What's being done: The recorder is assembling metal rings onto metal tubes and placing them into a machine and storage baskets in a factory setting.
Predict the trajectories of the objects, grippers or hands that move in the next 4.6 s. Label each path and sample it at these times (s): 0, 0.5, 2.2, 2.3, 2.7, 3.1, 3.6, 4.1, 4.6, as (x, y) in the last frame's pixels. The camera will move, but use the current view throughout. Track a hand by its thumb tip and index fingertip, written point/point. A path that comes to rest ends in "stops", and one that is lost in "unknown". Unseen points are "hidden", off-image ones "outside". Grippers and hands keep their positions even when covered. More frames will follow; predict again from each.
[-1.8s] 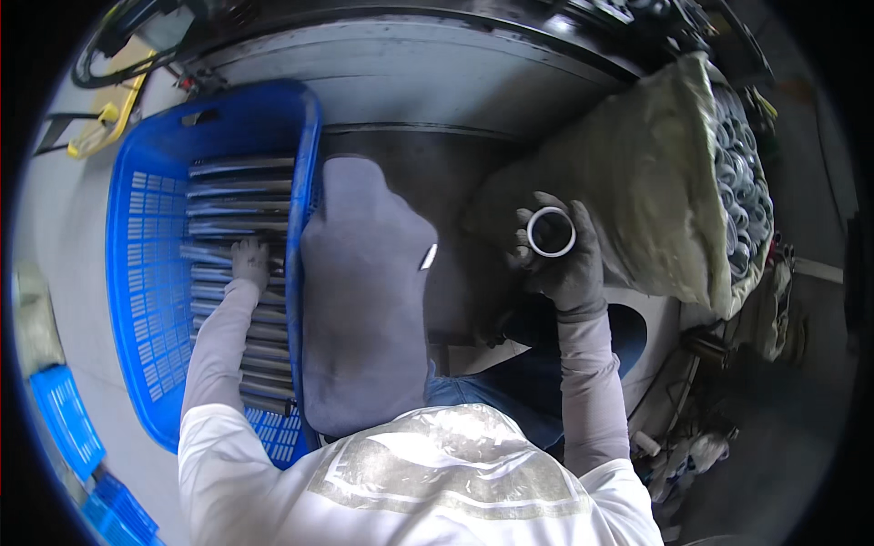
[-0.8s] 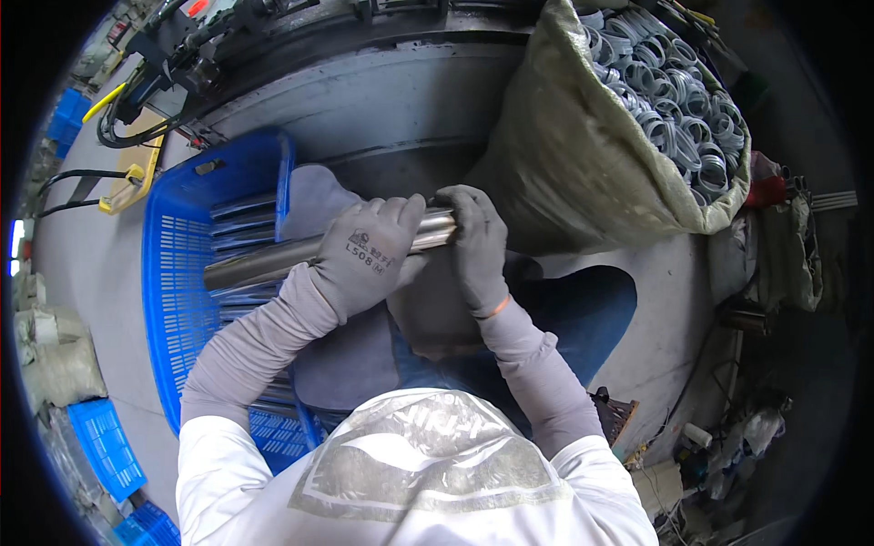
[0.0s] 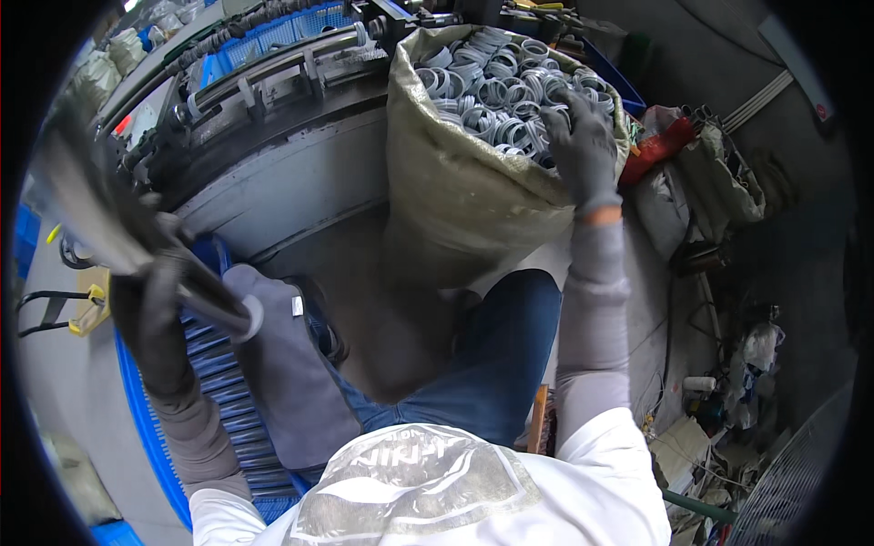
shiny metal tube: (143, 253) (278, 306) (274, 321) (275, 321) (268, 321) (235, 189) (274, 45) (261, 68) (261, 68)
silver threaded ring: (250, 318) (203, 378) (189, 383) (189, 383) (181, 380) (148, 272) hidden hidden hidden
silver threaded ring: hidden hidden (364, 262) (366, 262) (368, 266) (333, 124) (365, 15) hidden hidden
silver threaded ring: hidden hidden hidden hidden hidden (409, 251) (390, 267) (428, 251) (413, 257)
left hand: (172, 257)/(163, 212) (296, 321)/(283, 279) (290, 342)/(280, 293) (289, 341)/(281, 295) (281, 349)/(274, 301) (248, 222)/(243, 169) (272, 61)/(273, 34) (209, 235)/(205, 215) (245, 360)/(246, 358)
right hand: (549, 109)/(560, 93) (523, 161)/(529, 120) (516, 160)/(519, 133) (542, 149)/(545, 125) (564, 146)/(569, 120) (420, 254)/(397, 220) (386, 275)/(378, 255) (426, 258)/(412, 250) (408, 254)/(403, 245)

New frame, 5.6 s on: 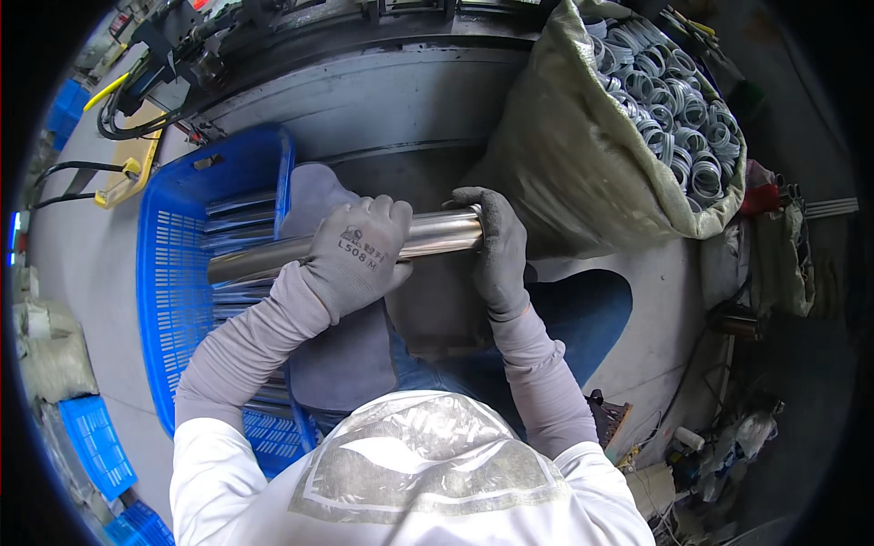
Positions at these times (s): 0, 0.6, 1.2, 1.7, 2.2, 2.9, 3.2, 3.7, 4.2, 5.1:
shiny metal tube: (344, 246) (357, 211) (348, 187) (368, 228) (372, 235) (352, 239) (351, 238) (341, 137) (364, 75) outside
silver threaded ring: (479, 227) (510, 223) (377, 248) (240, 283) (238, 277) (228, 290) (223, 289) (186, 193) (227, 112) hidden
silver threaded ring: hidden hidden hidden (584, 190) (511, 207) (486, 211) (486, 210) (510, 105) (518, 60) outside
silver threaded ring: hidden hidden hidden hidden hidden hidden hidden (588, 209) (528, 188) (525, 214)
left hand: (393, 262)/(390, 227) (418, 299)/(416, 239) (345, 210)/(344, 148) (375, 257)/(379, 196) (391, 267)/(388, 201) (362, 267)/(369, 202) (360, 265)/(368, 205) (336, 168)/(345, 105) (355, 97)/(368, 45) (396, 4)/outside
right hand: (493, 198)/(462, 198) (493, 195)/(482, 185) (670, 142)/(687, 140) (617, 194)/(584, 160) (513, 181)/(491, 174) (638, 160)/(666, 137) (697, 193)/(706, 180) (606, 216)/(607, 148) (559, 166)/(515, 156) (541, 197)/(515, 204)

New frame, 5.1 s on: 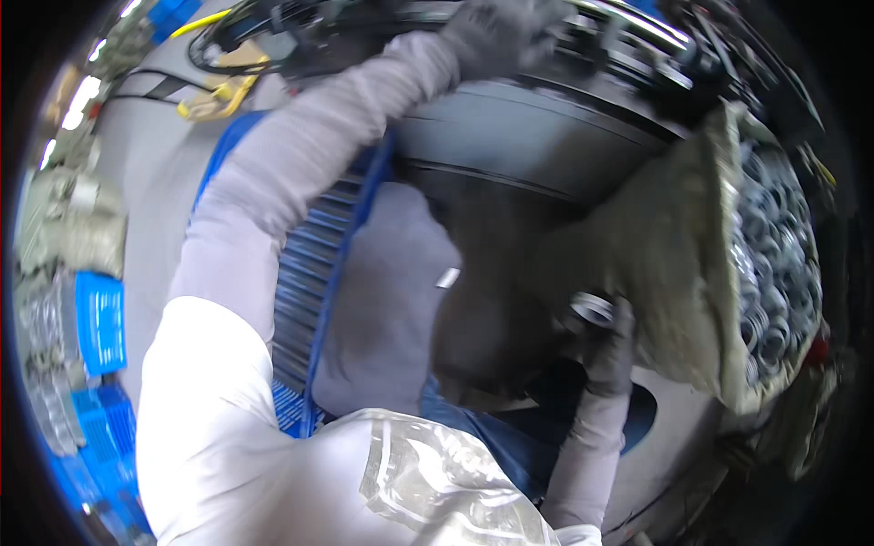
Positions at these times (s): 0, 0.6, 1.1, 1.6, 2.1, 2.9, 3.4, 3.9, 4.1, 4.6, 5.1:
shiny metal tube: hidden hidden (311, 270) (400, 299) (404, 292) (255, 191) (422, 284) (427, 297) stops
silver threaded ring: (593, 310) (578, 296) (546, 299) (539, 318) (537, 320) (454, 318) (281, 299) stops
silver threaded ring: hidden hidden hidden hidden hidden hidden hidden (654, 332) (617, 298) (578, 325) (573, 332)
left hand: (533, 34)/(549, 3) (343, 205)/(345, 195) (345, 256)/(343, 241) (452, 329)/(470, 291) (472, 325)/(487, 293) (243, 199)/(265, 97) (437, 306)/(456, 257) (439, 321)/(461, 270) (441, 325)/(460, 275) (443, 325)/(467, 272) (450, 337)/(467, 277)
right hand: (614, 300)/(586, 296) (603, 282)/(577, 270) (575, 273)/(540, 265) (557, 293)/(521, 279) (543, 302)/(533, 282) (763, 310)/(780, 293) (731, 275)/(753, 268) (693, 346)/(678, 282) (647, 305)/(636, 263) (584, 324)/(584, 315) (593, 314)/(568, 283)

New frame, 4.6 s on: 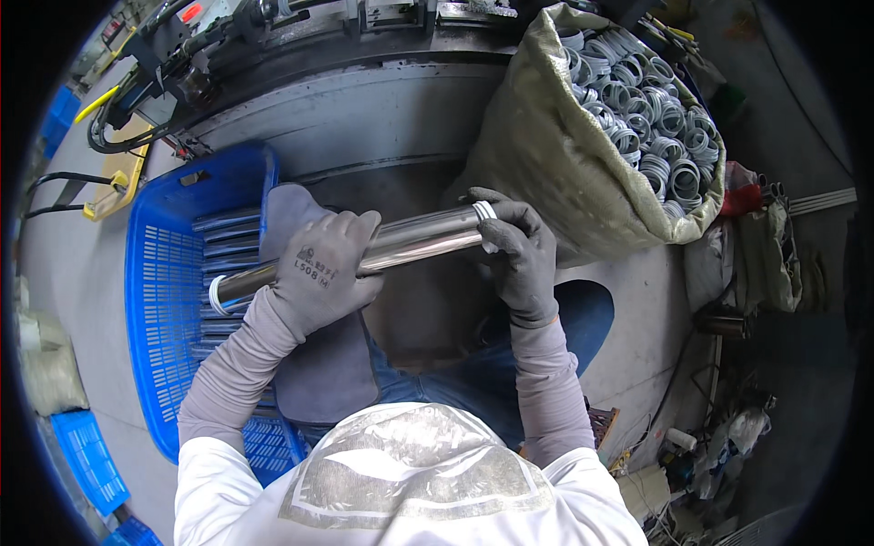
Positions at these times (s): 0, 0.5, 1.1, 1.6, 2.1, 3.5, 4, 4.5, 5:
shiny metal tube: (352, 254) (349, 255) (384, 263) (334, 32) outside hidden hidden outside outside
shiny metal tube: hidden hidden hidden hidden hidden (220, 249) (329, 267) (327, 263) (193, 161)
silver threaded ring: (218, 295) (220, 295) (207, 295) (196, 123) (261, 12) hidden hidden hidden outside
silver threaded ring: (486, 227) (482, 232) (467, 225) (516, 30) outside hidden hidden hidden outside
silver threaded ring: hidden hidden hidden hidden (472, 242) (466, 235) (454, 243) (443, 242) (353, 231)
left hand: (369, 277)/(372, 220) (380, 287)/(374, 224) (343, 281)/(350, 215) (358, 78)/(373, 23) outside (236, 273)/(223, 255) (378, 281)/(379, 242) (409, 287)/(412, 241) (216, 176)/(197, 107)
right hand: (489, 221)/(489, 218) (491, 206)/(462, 195) (531, 189)/(541, 170) (687, 183)/(700, 166) (466, 250)/(468, 218) (481, 209)/(448, 208) (459, 220)/(438, 207) (453, 219)/(434, 213) (637, 162)/(648, 135)

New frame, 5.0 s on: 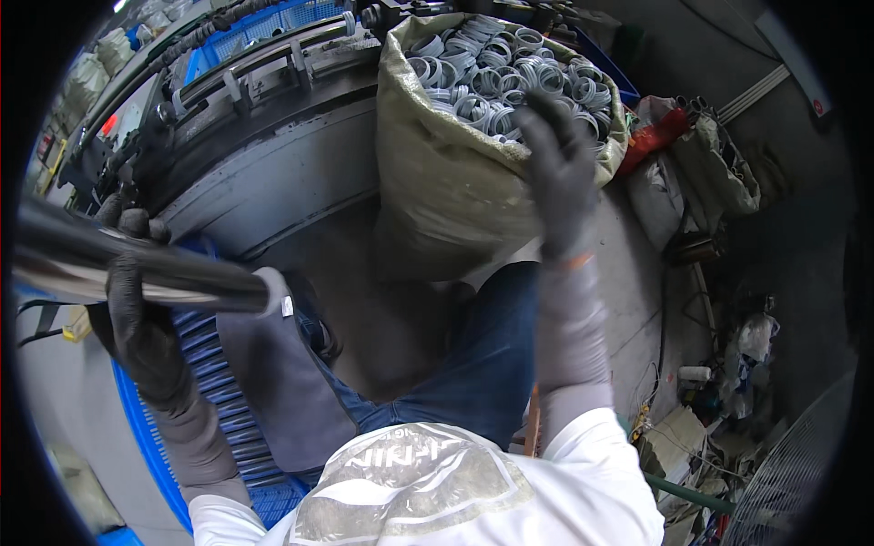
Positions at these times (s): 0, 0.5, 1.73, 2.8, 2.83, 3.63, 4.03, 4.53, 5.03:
shiny metal tube: (137, 270) (283, 296) (283, 305) (277, 313) (277, 311) (253, 78) (265, 46) stops
silver threaded ring: (270, 291) (198, 374) (197, 373) (184, 376) (185, 375) (145, 164) (173, 108) hidden hidden
silver threaded ring: hidden hidden (381, 246) (371, 256) (371, 255) (384, 27) (362, 14) hidden hidden
silver threaded ring: hidden hidden hidden hidden hidden (411, 228) (404, 242) (450, 228) (425, 234)
left hand: (155, 277)/(128, 228) (298, 309)/(284, 269) (315, 321)/(294, 281) (283, 339)/(273, 295) (284, 339)/(274, 294) (265, 96)/(266, 54) (265, 57)/(269, 33) (217, 339)/(203, 320) (297, 467)/(286, 452)
right hand: (511, 134)/(515, 105) (552, 114)/(562, 98) (380, 225)/(362, 221) (566, 161)/(560, 155) (566, 159)/(560, 153) (426, 203)/(399, 201) (407, 225)/(397, 228) (437, 239)/(434, 204) (420, 248)/(411, 209)

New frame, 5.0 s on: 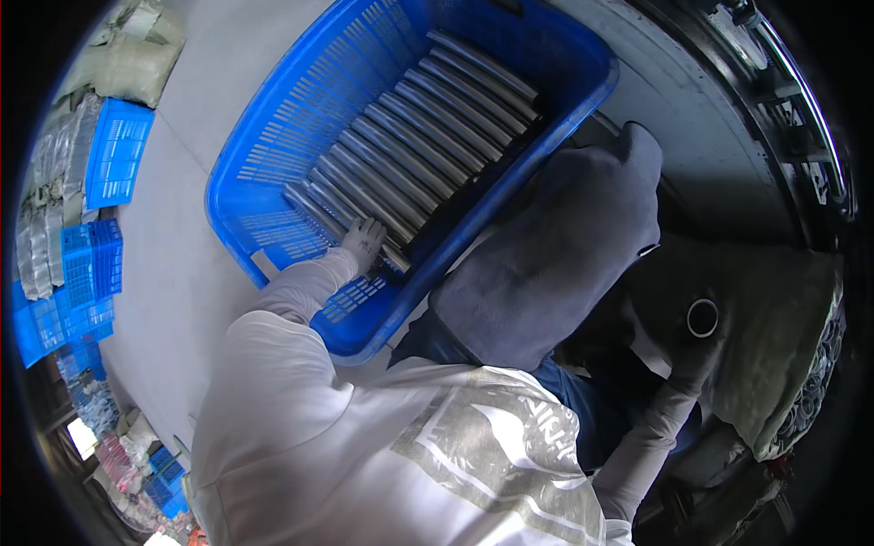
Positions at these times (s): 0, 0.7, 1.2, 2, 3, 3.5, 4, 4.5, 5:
shiny metal tube: (352, 232) (563, 160) (641, 255) (778, 228) (664, 250) (675, 277) (666, 269) stops
silver threaded ring: (702, 318) (694, 323) (702, 342) (742, 357) (570, 177) (600, 194) (583, 185) (593, 189) (595, 187)
silver threaded ring: hidden hidden hidden hidden hidden (723, 340) (727, 339) (724, 340) (728, 319)
left hand: (372, 250)/(381, 230) (547, 177)/(617, 146) (638, 292)/(676, 271) (769, 218)/(803, 184) (648, 268)/(689, 238) (650, 290)/(704, 264) (642, 285)/(695, 255) stops
right hand: (689, 316)/(718, 297) (721, 316)/(703, 291) (721, 330)/(710, 307) (776, 372)/(787, 360) (804, 355)/(810, 339) (706, 328)/(736, 315) (732, 334)/(742, 307) (728, 323)/(729, 317) (741, 339)/(739, 316)

